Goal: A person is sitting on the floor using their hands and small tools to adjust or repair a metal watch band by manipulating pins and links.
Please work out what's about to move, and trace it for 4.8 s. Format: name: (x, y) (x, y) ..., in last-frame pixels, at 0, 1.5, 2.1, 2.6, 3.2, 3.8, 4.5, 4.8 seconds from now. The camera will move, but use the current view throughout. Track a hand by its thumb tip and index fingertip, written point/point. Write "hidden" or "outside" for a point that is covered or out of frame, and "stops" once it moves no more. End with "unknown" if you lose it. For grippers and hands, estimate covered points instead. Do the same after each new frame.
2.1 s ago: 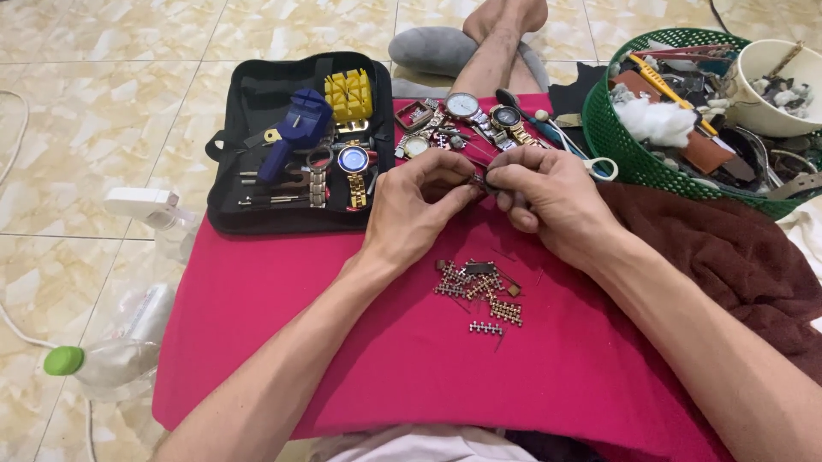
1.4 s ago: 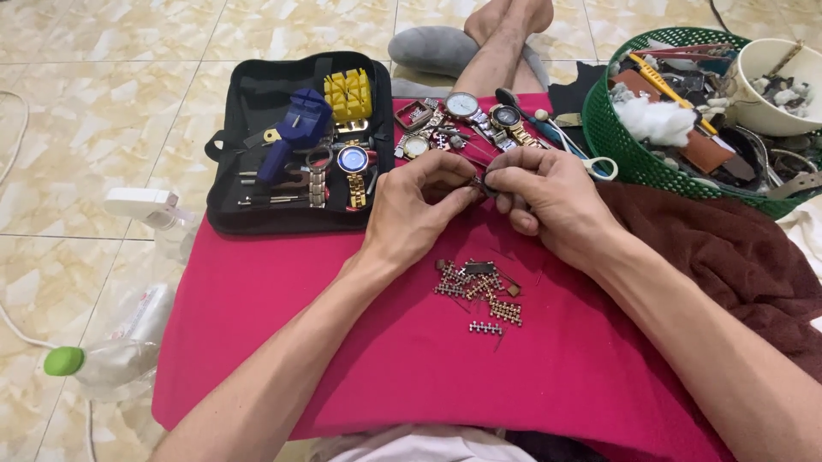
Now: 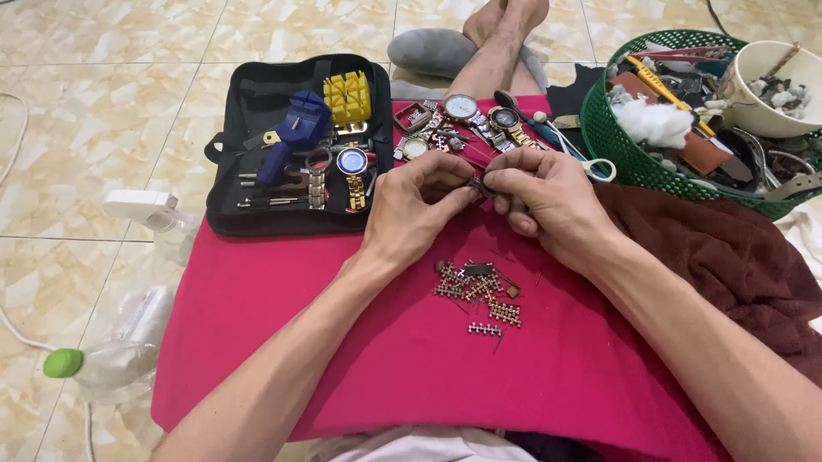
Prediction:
small dark cleaning wad: (485, 186) (492, 168) (487, 181) (485, 182) (483, 180) (481, 183) (495, 165) hidden
right hand: (489, 178)/(489, 167) (496, 166)/(492, 157) (492, 176)/(490, 170) (491, 173)/(489, 166) (490, 170)/(488, 163) (487, 174)/(487, 165) (501, 163)/(501, 153) (491, 174)/(492, 160)

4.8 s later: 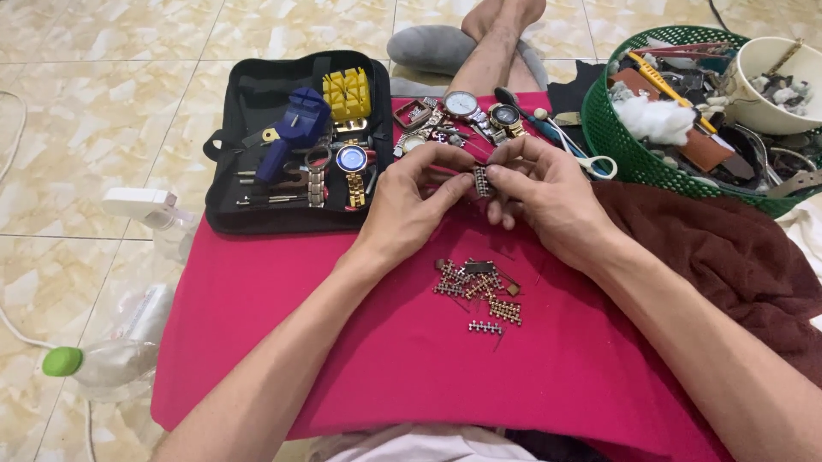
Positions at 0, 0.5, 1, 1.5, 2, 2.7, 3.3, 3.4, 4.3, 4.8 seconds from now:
left hand: (470, 178)/(475, 160) (460, 185)/(480, 173) (466, 197)/(474, 180) (472, 194)/(477, 181) (474, 193)/(479, 183) (469, 195)/(475, 186) (470, 191)/(474, 184) (471, 192)/(477, 186) (472, 185)/(476, 172) (474, 185)/(479, 177)

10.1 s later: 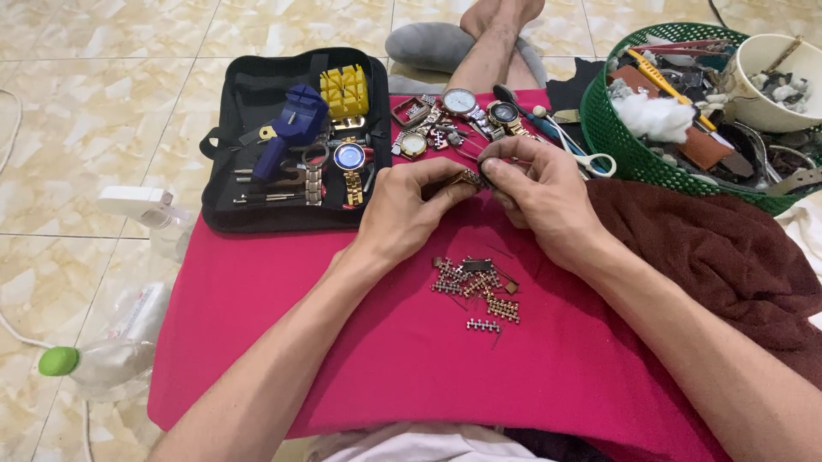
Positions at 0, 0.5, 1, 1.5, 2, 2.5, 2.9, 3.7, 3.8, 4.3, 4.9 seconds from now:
metal watch band segment: (469, 177) (472, 181) (468, 180) (469, 181) (474, 184) (469, 183) (469, 181) (478, 178) (479, 180) (485, 184) (477, 193)
left hand: (470, 192)/(475, 179) (472, 193)/(477, 182) (466, 191)/(471, 177) (467, 192)/(474, 179) (468, 193)/(475, 180) (468, 192)/(475, 179) (468, 191)/(475, 178) (467, 191)/(474, 176) (467, 195)/(475, 179) (477, 204)/(479, 192) (475, 210)/(474, 194)

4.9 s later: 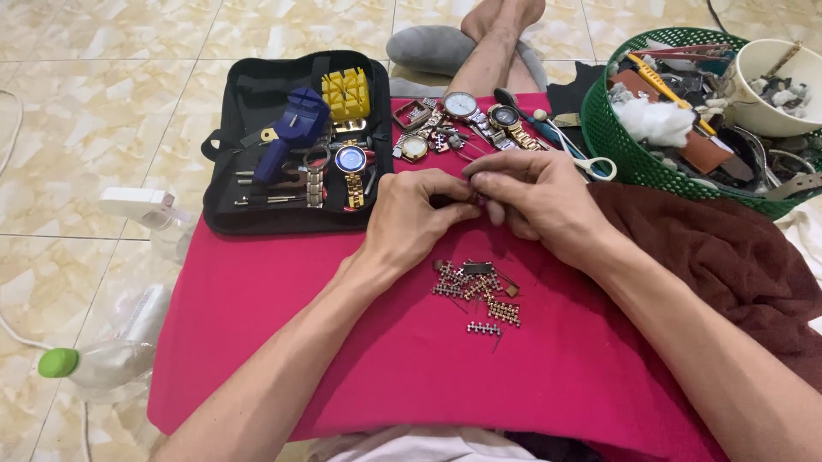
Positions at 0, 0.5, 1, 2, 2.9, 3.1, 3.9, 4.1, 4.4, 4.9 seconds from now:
metal watch band segment: (478, 198) (480, 190) (476, 193) hidden (480, 192) (481, 191) (482, 189) (478, 180) stops
small dark cleaning wad: (471, 181) (481, 167) (477, 174) (468, 188) (483, 169) (485, 168) (497, 159) (495, 162) stops
left hand: (475, 214)/(474, 198) (474, 211)/(471, 195) (473, 213)/(470, 195) (472, 215)/(471, 198) (473, 215)/(472, 196) (473, 213)/(472, 195) (475, 214)/(472, 200) (469, 205)/(468, 195) (476, 211)/(466, 181) (479, 207)/(473, 167)
right hand: (483, 179)/(472, 165) (494, 166)/(482, 151) (489, 174)/(476, 160) (481, 187)/(468, 173) (496, 167)/(482, 155) (493, 169)/(480, 156) (506, 159)/(496, 146) (504, 161)/(495, 148) (503, 165)/(493, 152) (502, 165)/(489, 154)

